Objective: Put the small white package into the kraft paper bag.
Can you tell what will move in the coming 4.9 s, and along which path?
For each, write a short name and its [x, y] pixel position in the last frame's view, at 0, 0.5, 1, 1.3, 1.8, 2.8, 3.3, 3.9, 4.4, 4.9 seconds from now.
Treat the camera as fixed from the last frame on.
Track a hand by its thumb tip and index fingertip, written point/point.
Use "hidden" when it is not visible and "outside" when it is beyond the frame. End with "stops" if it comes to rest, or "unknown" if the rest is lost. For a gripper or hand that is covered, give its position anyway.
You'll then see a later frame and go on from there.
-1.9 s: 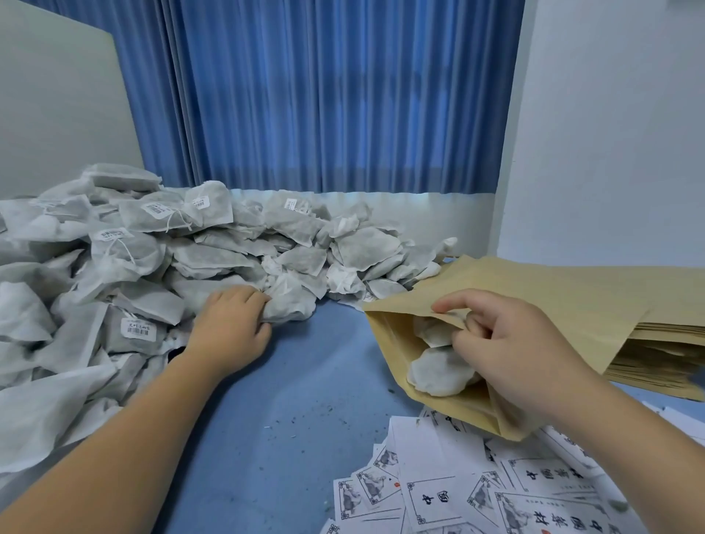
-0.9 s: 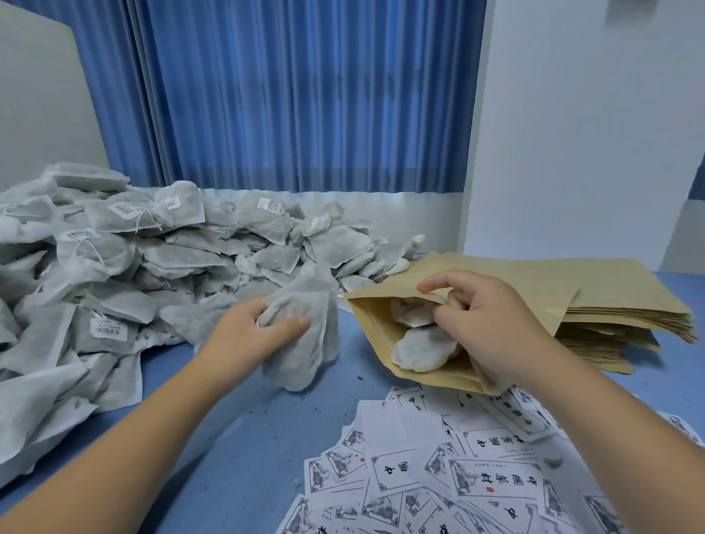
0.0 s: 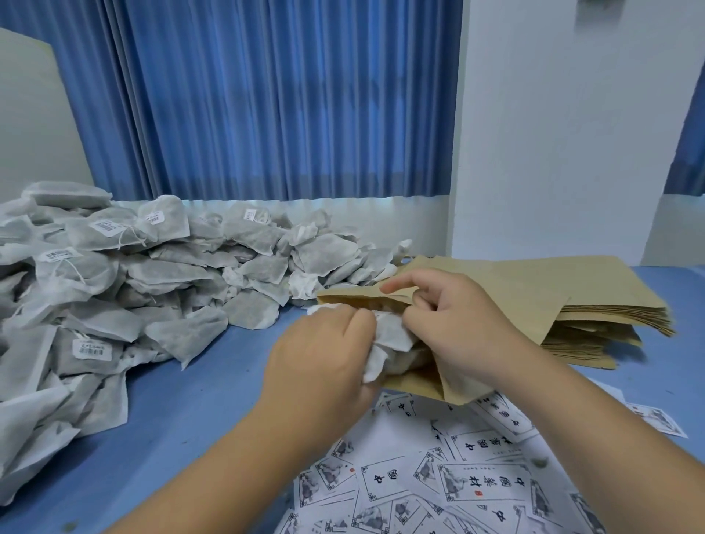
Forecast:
kraft paper bag with window: [457, 325] [468, 324] [499, 324] [474, 304] [419, 295] [449, 280] [443, 265] [387, 253] [432, 280] [429, 282]
small white package: [380, 339] [403, 362] [390, 352] [405, 381] [411, 360] [404, 303] [402, 316] [400, 307] [399, 299] [395, 301]
small white package: [187, 334] [187, 334] [187, 334] [187, 334] [187, 334] [187, 334] [187, 334] [187, 334] [187, 334] [183, 356]
left hand: [372, 352]/[356, 348] [377, 358]/[377, 370] [381, 376]/[396, 328] [369, 405]/[381, 378] [383, 383]/[381, 352] [397, 331]/[383, 317] [397, 314]/[395, 313] [382, 311]/[382, 275] [336, 286]/[359, 283] [231, 339]/[234, 330]
right hand: [412, 311]/[378, 294] [398, 311]/[365, 293] [417, 310]/[391, 292] [398, 311]/[368, 288] [386, 301]/[381, 308] [425, 307]/[403, 279] [421, 290]/[394, 269] [379, 279]/[339, 256] [439, 280]/[404, 249] [433, 280]/[402, 253]

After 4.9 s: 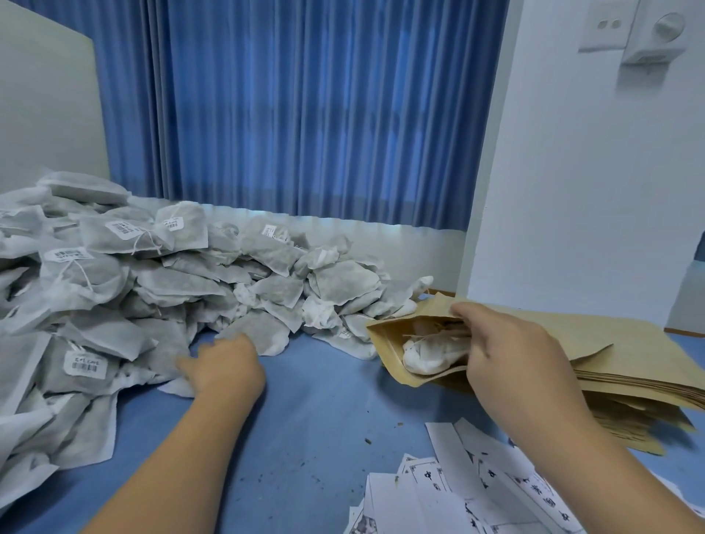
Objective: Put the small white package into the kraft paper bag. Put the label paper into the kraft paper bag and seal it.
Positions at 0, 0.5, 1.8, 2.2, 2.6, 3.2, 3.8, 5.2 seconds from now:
kraft paper bag with window: [474, 336] [500, 334] [488, 333] [475, 332] [447, 334] [461, 333] [460, 335] [462, 323]
small white package: [433, 352] [447, 350] hidden hidden hidden hidden hidden hidden
small white package: [185, 381] [372, 369] [420, 340] [436, 343] [422, 331] [443, 331] [465, 332] [476, 337]
left hand: [238, 366]/[240, 355] [385, 336]/[376, 341] [429, 334]/[411, 342] [436, 337]/[401, 349] [425, 341]/[421, 336] [463, 334]/[468, 350] [468, 474]/[446, 436] [421, 342]/[428, 343]
right hand: [480, 334]/[444, 299] [482, 322]/[450, 304] [468, 323]/[435, 298] [469, 326]/[432, 302] [455, 326]/[425, 311] [481, 324]/[453, 297] [498, 322]/[466, 291] [494, 311]/[465, 289]

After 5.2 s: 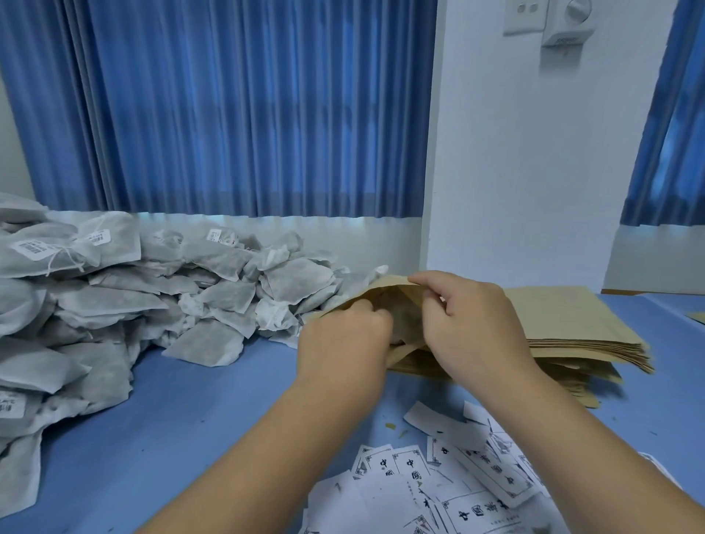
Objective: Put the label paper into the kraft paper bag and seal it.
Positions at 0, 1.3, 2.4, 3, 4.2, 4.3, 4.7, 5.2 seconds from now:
kraft paper bag with window: [402, 308] [399, 310] [390, 310] [340, 354] [345, 461] [347, 455] [354, 447] [368, 447]
small white package: [405, 322] [408, 332] [403, 323] [349, 333] hidden hidden hidden hidden
left hand: [366, 333]/[371, 333] [390, 330]/[401, 316] [395, 327]/[376, 340] [300, 399]/[273, 296] outside outside outside outside
right hand: [430, 293]/[402, 275] [427, 293]/[396, 275] [423, 290]/[391, 275] [414, 284]/[370, 254] outside outside outside [490, 531]/[478, 533]

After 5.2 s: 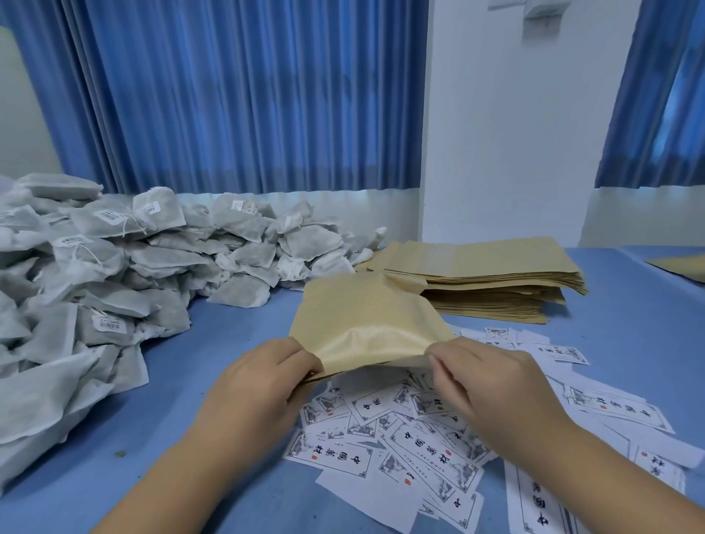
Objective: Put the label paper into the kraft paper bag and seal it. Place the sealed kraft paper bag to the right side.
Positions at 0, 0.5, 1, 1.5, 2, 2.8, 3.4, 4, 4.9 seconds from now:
kraft paper bag with window: [367, 322] [357, 322] [355, 324] [360, 327] [358, 333] [368, 340] [360, 341] [350, 335] [423, 225]
left hand: [319, 380]/[314, 380] [285, 359]/[286, 361] [259, 379]/[265, 372] [286, 368]/[284, 377] [291, 391]/[294, 393] [331, 410]/[337, 397] [347, 397]/[333, 407] [333, 378]/[326, 387] [321, 259]/[319, 243]
right hand: [436, 354]/[434, 367] [446, 379]/[432, 360] [449, 377]/[436, 362] [450, 375]/[442, 369] [433, 376]/[427, 373] [415, 386]/[414, 396] [395, 387]/[391, 386] [391, 371]/[403, 311] [456, 315]/[431, 318]

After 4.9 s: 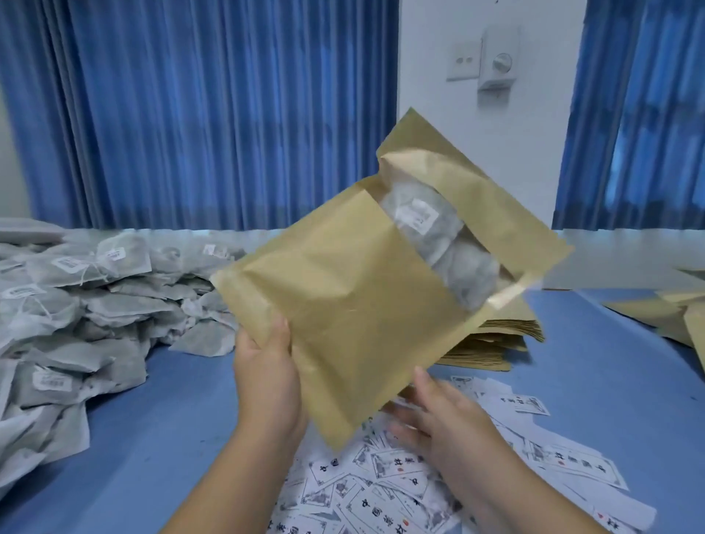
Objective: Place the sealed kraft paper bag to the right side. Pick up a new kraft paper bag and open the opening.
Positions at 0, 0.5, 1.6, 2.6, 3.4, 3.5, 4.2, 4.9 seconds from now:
kraft paper bag with window: [380, 281] [377, 399] [369, 429] [436, 339] outside outside outside outside
left hand: [280, 315]/[278, 298] [281, 372]/[291, 378] [252, 337]/[265, 355] [376, 337]/[381, 322] outside outside outside [371, 336]/[385, 334]
right hand: [410, 373]/[390, 372] [552, 315]/[501, 333] [482, 360]/[475, 385] [535, 368]/[519, 364] outside outside outside [490, 352]/[484, 345]

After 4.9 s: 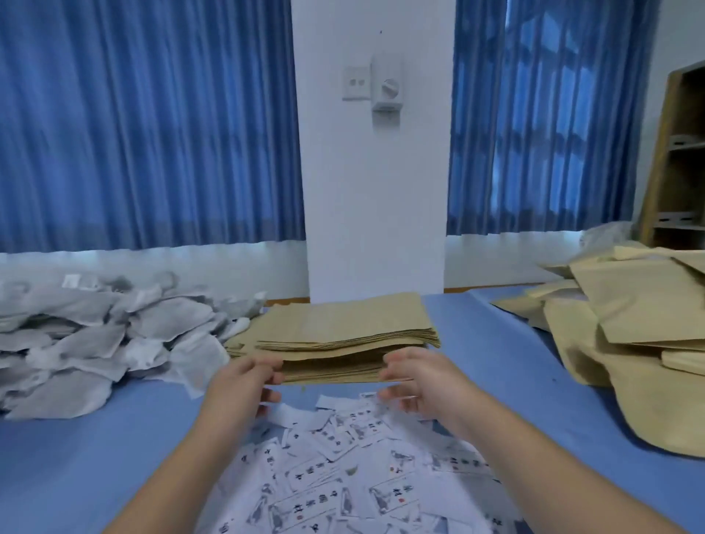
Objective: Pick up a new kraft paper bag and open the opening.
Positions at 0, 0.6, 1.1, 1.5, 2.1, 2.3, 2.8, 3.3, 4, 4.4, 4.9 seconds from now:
kraft paper bag with window: [342, 319] [356, 321] [332, 325] [322, 352] [301, 350] [298, 354] [295, 365] [299, 365] [269, 356] [248, 341] [254, 367]
left hand: [266, 370]/[282, 365] [201, 412]/[216, 412] [204, 407]/[220, 394] [293, 420]/[296, 374] [211, 383]/[232, 377] [210, 374]/[231, 374] [218, 364]/[240, 358] [232, 387]/[243, 380] [230, 394]/[246, 376] [219, 396]/[214, 396] [220, 415]/[221, 403]
right hand: [387, 369]/[382, 362] [376, 356]/[376, 337] [368, 338]/[367, 348] [266, 344]/[268, 357] [189, 400]/[205, 387] [200, 417]/[205, 385] [212, 390]/[224, 370] [232, 374]/[239, 379] [213, 378]/[205, 372] [228, 389]/[216, 372] [245, 320]/[237, 309]

